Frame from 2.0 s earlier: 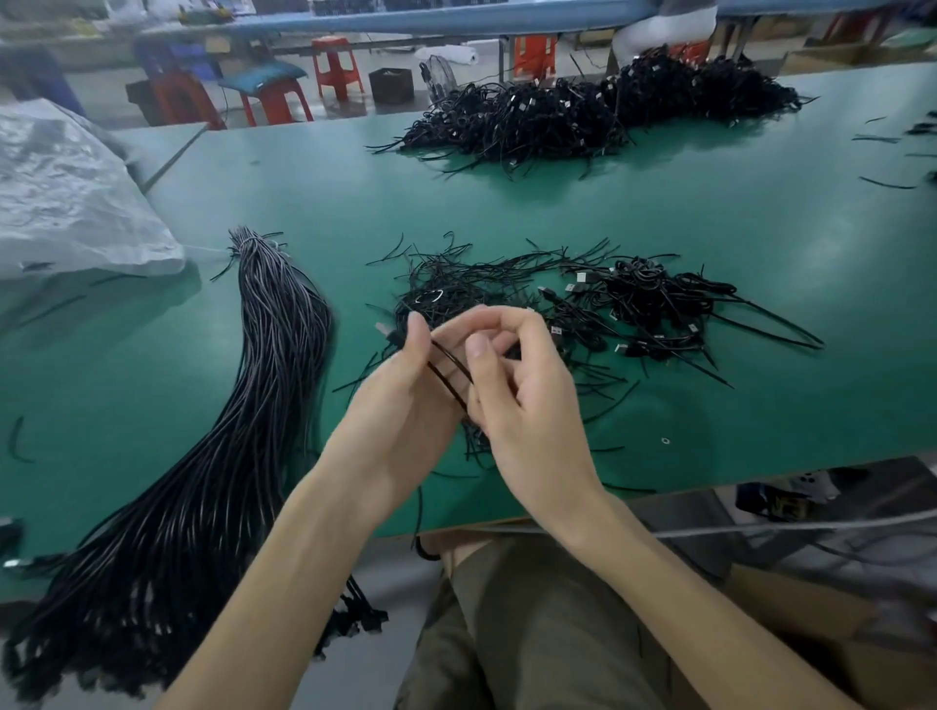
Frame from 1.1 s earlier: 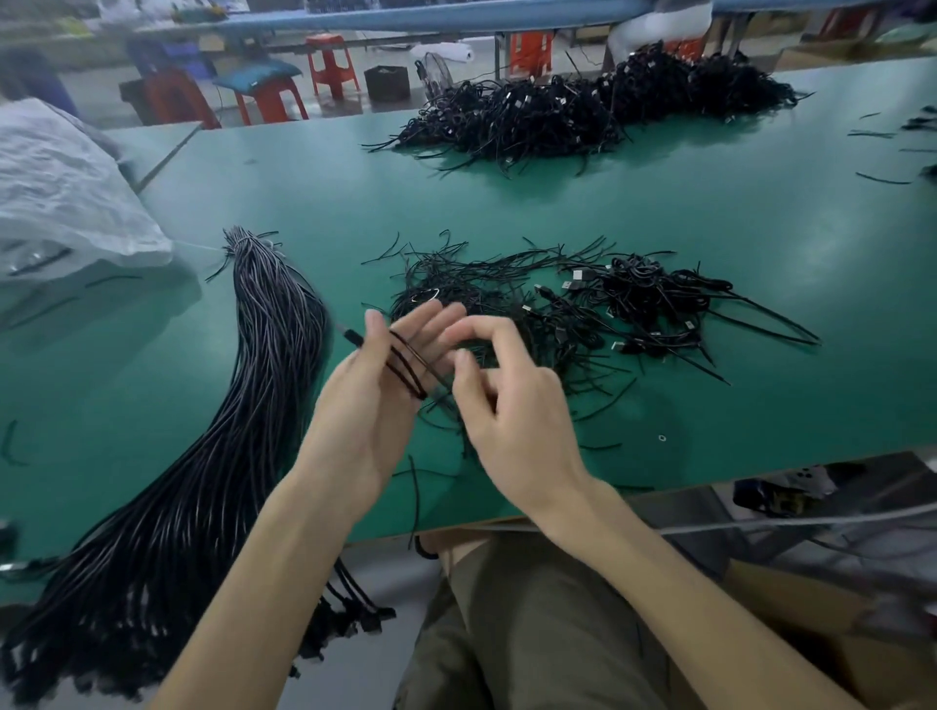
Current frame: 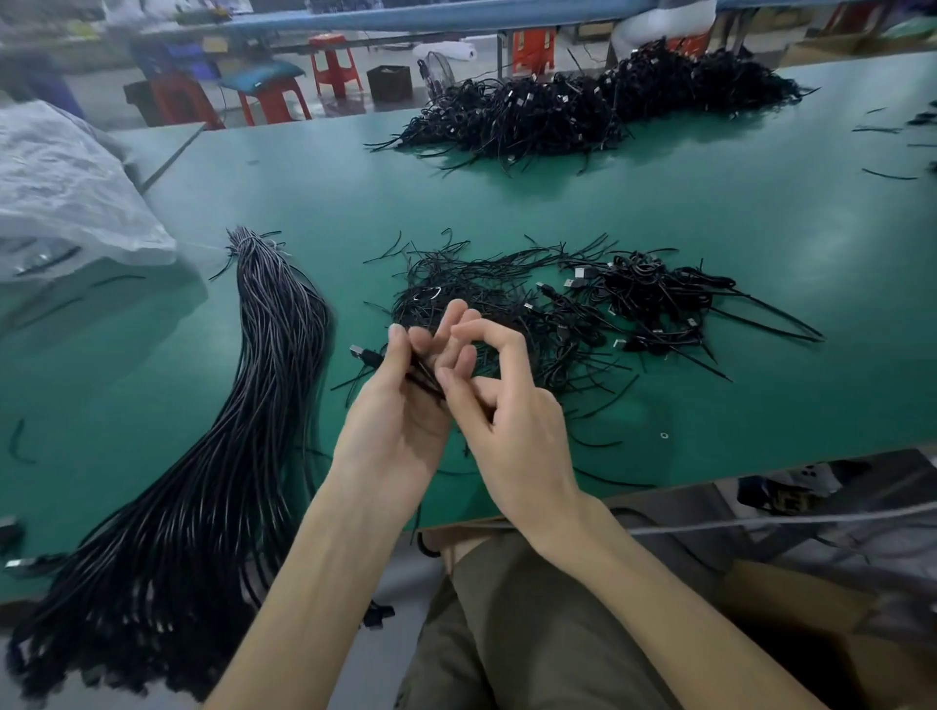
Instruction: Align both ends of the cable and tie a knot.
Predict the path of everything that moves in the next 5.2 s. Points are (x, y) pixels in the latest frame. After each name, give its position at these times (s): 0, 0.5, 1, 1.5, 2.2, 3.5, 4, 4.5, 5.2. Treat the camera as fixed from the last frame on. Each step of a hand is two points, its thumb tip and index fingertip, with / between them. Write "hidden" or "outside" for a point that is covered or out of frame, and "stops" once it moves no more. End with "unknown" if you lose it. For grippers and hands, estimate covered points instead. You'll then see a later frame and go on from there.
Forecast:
black USB cable: (419, 376) (406, 345) (423, 323) (422, 330) (432, 331) (450, 337) (446, 335) (439, 332) (434, 340)
left hand: (406, 325)/(441, 333) (389, 295)/(411, 324) (445, 322)/(461, 321) (445, 344)/(475, 319) (448, 345)/(463, 342) (439, 331)/(449, 325) (431, 325)/(437, 341) (425, 318)/(413, 313) (425, 331)/(430, 330)
right hand: (445, 367)/(461, 334) (414, 365)/(472, 290) (429, 355)/(430, 340) (433, 355)/(450, 375) (430, 366)/(442, 351) (427, 361)/(449, 351) (425, 360)/(449, 321) (437, 351)/(450, 307) (440, 356)/(441, 345)

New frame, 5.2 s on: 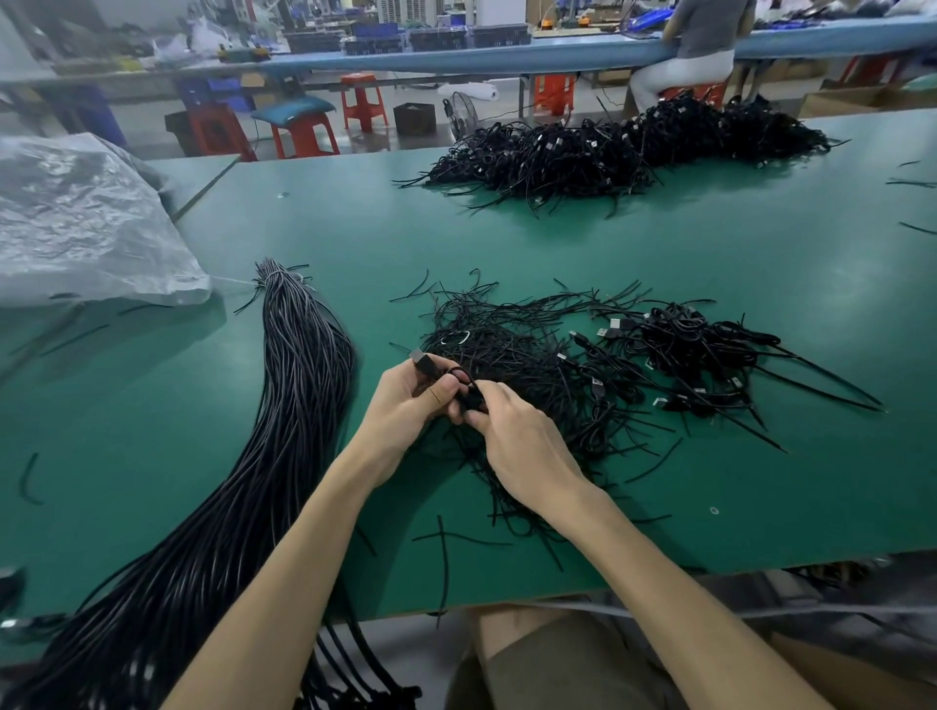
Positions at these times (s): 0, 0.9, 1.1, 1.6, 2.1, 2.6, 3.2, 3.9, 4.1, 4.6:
black USB cable: (464, 391) (465, 395) (465, 396) (458, 391) (464, 392) (438, 378) (405, 362) stops
left hand: (455, 381)/(460, 380) (465, 380)/(467, 388) (468, 384)/(467, 389) (474, 395)/(466, 393) (455, 380)/(451, 377) (446, 369)/(440, 367) (405, 352)/(398, 351) (408, 353)/(402, 351) stops
right hand: (470, 408)/(471, 395) (473, 407)/(475, 421) (475, 408)/(477, 420) (473, 408)/(479, 421) (461, 400)/(466, 375) (534, 340)/(531, 334) (527, 381)/(529, 366) (500, 385)/(511, 368) (499, 388)/(504, 377) (499, 384)/(501, 380)

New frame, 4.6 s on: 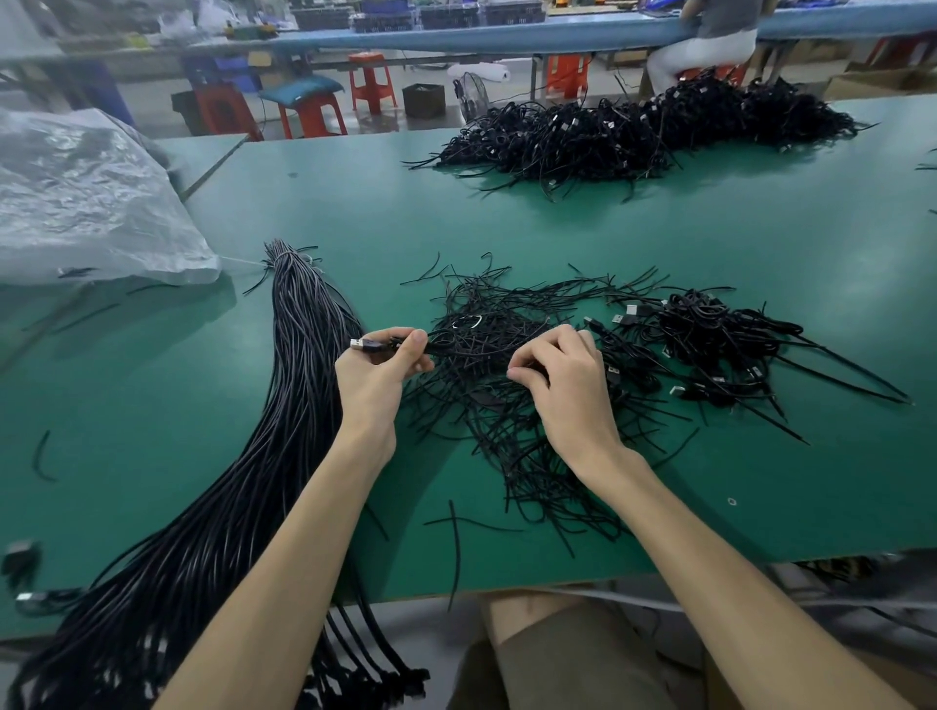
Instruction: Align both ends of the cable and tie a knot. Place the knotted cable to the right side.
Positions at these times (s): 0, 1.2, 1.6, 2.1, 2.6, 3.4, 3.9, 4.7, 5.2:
black USB cable: (416, 348) (443, 351) (453, 348) (481, 357) (493, 369) (486, 370) (492, 355) (484, 390) (484, 387)
black twist tie: (514, 369) (467, 365) (462, 364) (461, 366) (471, 376) (475, 382) (487, 367) (497, 370) (497, 378)
left hand: (422, 339)/(417, 338) (457, 346)/(446, 344) (458, 347)/(448, 345) (469, 351)/(463, 359) (479, 362)/(472, 365) (478, 364)/(471, 366) (483, 362)/(476, 365) (491, 363)/(495, 384) (498, 375)/(507, 369)
right hand: (513, 369)/(515, 365) (465, 370)/(479, 385) (459, 375)/(468, 382) (452, 369)/(481, 323) (454, 384)/(473, 345) (496, 381)/(492, 387) (510, 360)/(502, 360) (505, 370)/(505, 374) (503, 376)/(510, 389)

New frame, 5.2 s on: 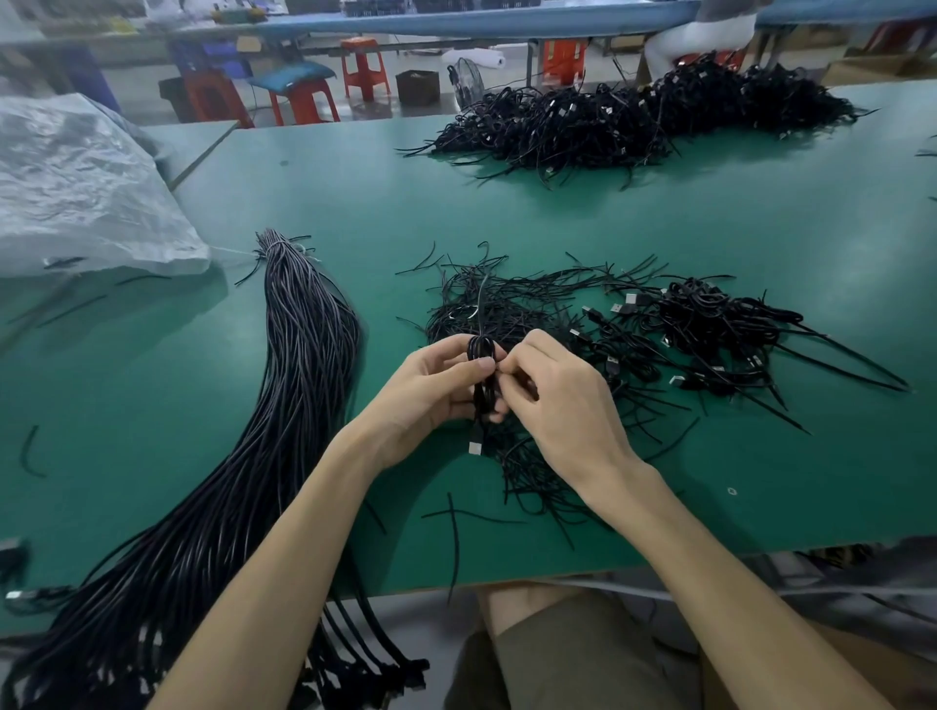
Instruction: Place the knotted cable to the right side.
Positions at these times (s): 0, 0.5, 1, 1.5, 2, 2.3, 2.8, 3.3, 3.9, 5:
black USB cable: (482, 378) (473, 377) (471, 370) (489, 360) (494, 383) (472, 375) (477, 381) (491, 384) (478, 386) (635, 325)
black twist tie: (495, 369) (491, 379) (487, 378) (504, 362) (499, 394) (489, 391) (490, 381) (497, 394) (485, 396) hidden
left hand: (496, 366)/(505, 360) (493, 368)/(490, 369) (489, 374)/(480, 362) (472, 372)/(501, 361) (498, 393)/(514, 382) (490, 402)/(485, 382) (474, 362)/(479, 372) (495, 397)/(504, 376) (493, 391)/(493, 376) (475, 353)/(491, 354)
right hand: (501, 366)/(509, 380) (504, 378)/(514, 392) (494, 378)/(500, 393) (511, 363)/(509, 370) (502, 398)/(510, 406) (496, 396)/(490, 407) (502, 381)/(496, 388) (504, 392)/(513, 401) (493, 399)/(485, 407) (630, 339)/(651, 326)

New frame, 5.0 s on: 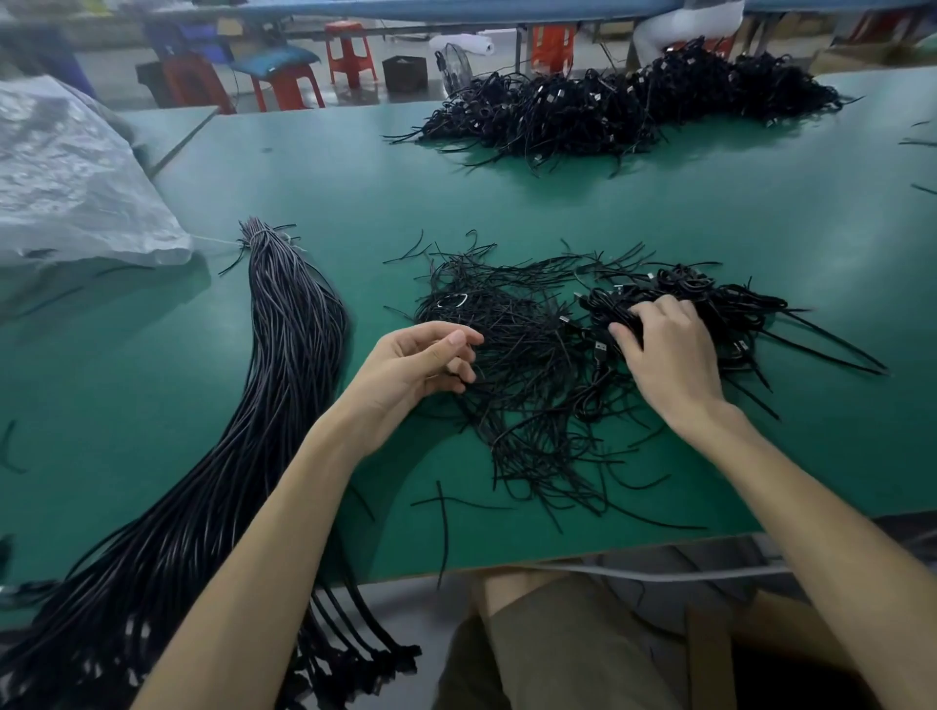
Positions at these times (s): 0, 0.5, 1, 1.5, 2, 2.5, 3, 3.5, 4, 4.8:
black USB cable: hidden hidden hidden hidden (321, 417) (326, 415) (527, 432) (493, 382) (509, 313) (512, 331)
left hand: (463, 340)/(479, 342) (458, 338)/(477, 341) (454, 338)/(472, 334) (387, 316)/(386, 316) (308, 365)/(312, 364) (320, 365)/(319, 376) (544, 392)/(530, 397) (543, 351)/(546, 365) (386, 282)/(412, 254) (330, 294)/(370, 283)
right hand: (618, 326)/(639, 313) (600, 330)/(616, 305) (515, 368)/(519, 351) (516, 388)/(517, 373) (516, 387)/(517, 373) (517, 387)/(518, 372) (536, 408)/(522, 324) (558, 360)/(537, 371) (586, 340)/(559, 352) (628, 334)/(596, 340)

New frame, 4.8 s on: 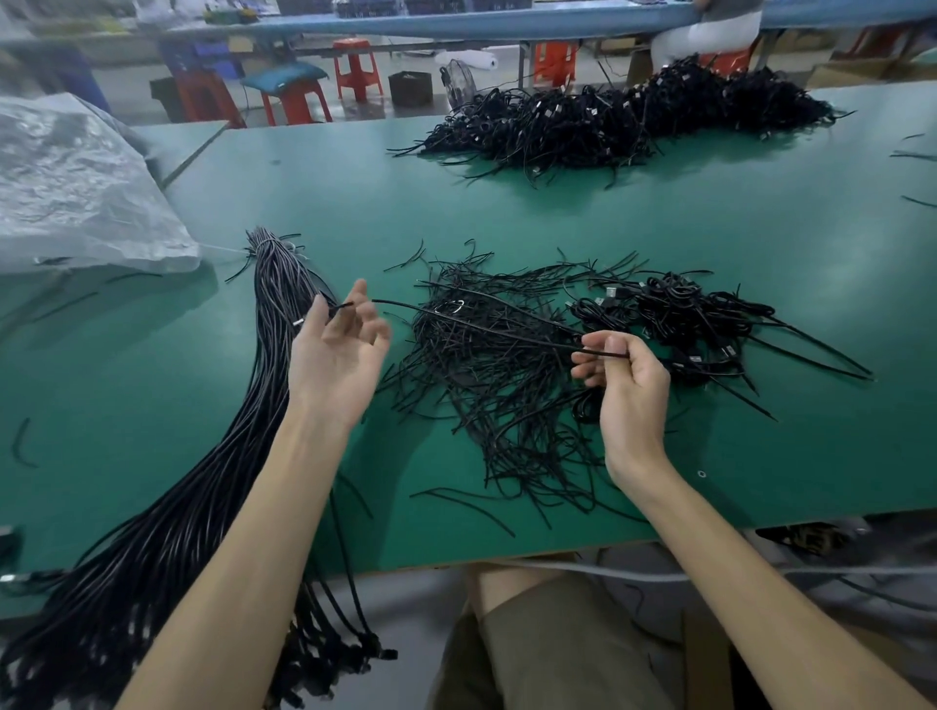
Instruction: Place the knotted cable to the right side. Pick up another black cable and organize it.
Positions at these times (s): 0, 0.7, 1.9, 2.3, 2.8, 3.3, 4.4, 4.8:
black USB cable: (505, 335) (513, 391) (483, 385) (460, 324) (428, 347) (482, 391) (478, 358) (429, 359)
left hand: (332, 299)/(370, 289) (331, 291)/(336, 316) (461, 379)/(440, 428) (456, 334)/(479, 326) (410, 304)/(462, 291) (486, 402)/(483, 456) (480, 364)/(510, 379) (399, 315)/(435, 299)
right hand: (616, 338)/(585, 344) (614, 336)/(581, 345) (505, 369)/(515, 394) (477, 302)/(491, 374) (443, 335)/(456, 410) (496, 294)/(496, 374) (509, 308)/(494, 303) (460, 349)/(465, 331)

